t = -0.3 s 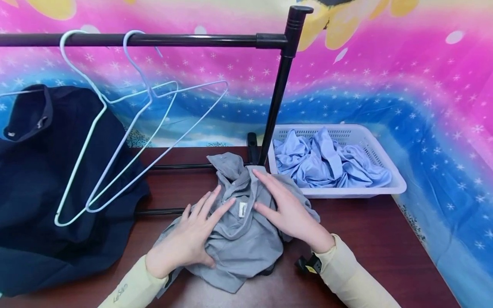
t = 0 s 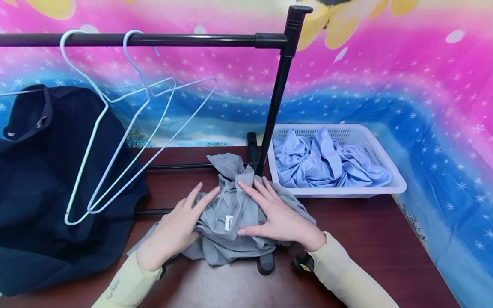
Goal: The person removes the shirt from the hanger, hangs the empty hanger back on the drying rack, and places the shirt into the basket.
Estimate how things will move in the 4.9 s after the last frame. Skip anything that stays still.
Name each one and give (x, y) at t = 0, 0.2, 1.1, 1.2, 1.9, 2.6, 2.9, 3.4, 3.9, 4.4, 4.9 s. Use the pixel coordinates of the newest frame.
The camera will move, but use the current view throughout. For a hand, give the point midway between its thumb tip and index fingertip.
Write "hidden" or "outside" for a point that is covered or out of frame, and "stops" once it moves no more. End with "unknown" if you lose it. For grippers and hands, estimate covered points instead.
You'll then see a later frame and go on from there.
gray shirt: (230, 218) (228, 214) (236, 210) (239, 209) (251, 187) (303, 169) (335, 157) (331, 154) (324, 160) (317, 161) (316, 161)
left hand: (210, 212) (206, 204) (225, 206) (226, 202) (224, 172) (284, 165) (314, 144) (312, 135) (313, 145) (306, 165) (306, 166)
right hand: (243, 206) (242, 207) (250, 207) (254, 204) (277, 177) (320, 155) (365, 138) (357, 130) (339, 148) (333, 152) (332, 155)

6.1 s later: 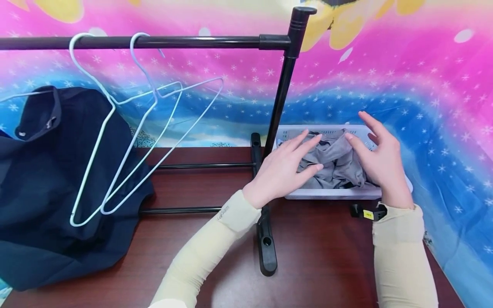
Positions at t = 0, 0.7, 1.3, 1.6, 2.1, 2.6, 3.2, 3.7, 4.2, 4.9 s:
left hand: (324, 152) (290, 148) (253, 159) (235, 162) (209, 165) (188, 161) (156, 154) (128, 153) (123, 153) (59, 146)
right hand: (357, 123) (345, 120) (318, 122) (297, 111) (259, 68) (229, 48) (228, 41) (228, 42) unknown

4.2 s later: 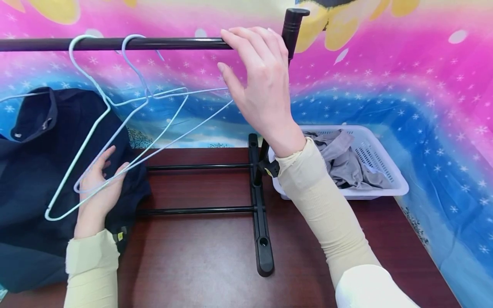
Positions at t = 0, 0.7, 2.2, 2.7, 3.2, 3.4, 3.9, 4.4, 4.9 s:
navy shirt: (55, 187) (55, 187) (72, 168) (70, 156) (74, 157) (84, 165) (100, 174) (118, 183) (128, 191)
light blue wire hanger: (12, 98) (12, 98) (6, 88) outside outside (4, 98) (34, 116) (83, 140) (119, 155)
left hand: (119, 154) (54, 147) outside outside outside outside (38, 167) (72, 179) (94, 187)

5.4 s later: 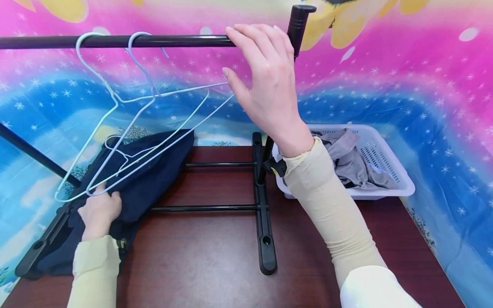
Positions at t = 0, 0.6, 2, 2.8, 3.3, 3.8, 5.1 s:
navy shirt: (139, 188) (162, 186) (189, 198) (187, 204) (199, 209) (232, 216) (256, 217)
light blue wire hanger: (129, 159) (158, 153) (180, 160) (180, 170) (199, 174) (232, 178) (260, 177)
left hand: (108, 190) (135, 187) (156, 193) unknown
right hand: (226, 45) (226, 48) (242, 134) (230, 177) (248, 188) (287, 193) (322, 189)

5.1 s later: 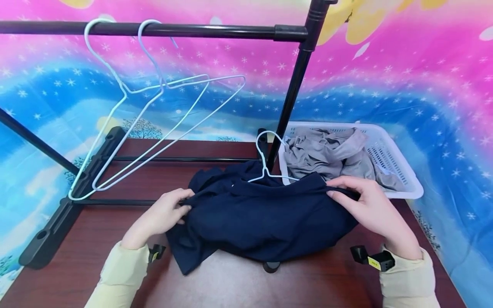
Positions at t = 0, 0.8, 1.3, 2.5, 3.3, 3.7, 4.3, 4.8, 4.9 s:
navy shirt: (262, 216) (262, 221) (262, 219) (262, 224) (268, 218) (270, 225) (275, 217) (279, 212) (277, 212)
light blue wire hanger: (267, 175) (266, 174) (258, 171) (283, 183) (318, 172) (314, 180) (330, 167) (341, 162) (341, 162)
left hand: (197, 206) (226, 190) (220, 188) (245, 193) (212, 192) (240, 197) (221, 216) (229, 206) (231, 201)
right hand: (331, 190) (329, 187) (324, 189) (297, 189) (331, 176) (325, 185) (341, 174) (351, 168) (350, 170)

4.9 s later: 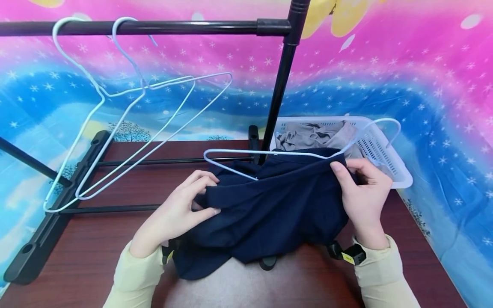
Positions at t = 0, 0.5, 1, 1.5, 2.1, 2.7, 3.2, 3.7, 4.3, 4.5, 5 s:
navy shirt: (270, 210) (258, 224) (254, 225) (252, 226) (251, 230) (254, 230) (248, 227) stops
light blue wire hanger: (331, 157) (291, 173) (285, 168) (269, 176) (253, 178) (250, 177) (217, 174) (187, 174) (187, 169) (204, 177) (187, 170)
left hand: (222, 202) (246, 207) (208, 182) (219, 184) (251, 179) (250, 176) (218, 164) (184, 163) (182, 152) (200, 158) (184, 155)
right hand: (340, 164) (302, 180) (296, 177) (282, 184) (265, 187) (261, 192) (268, 193) stops

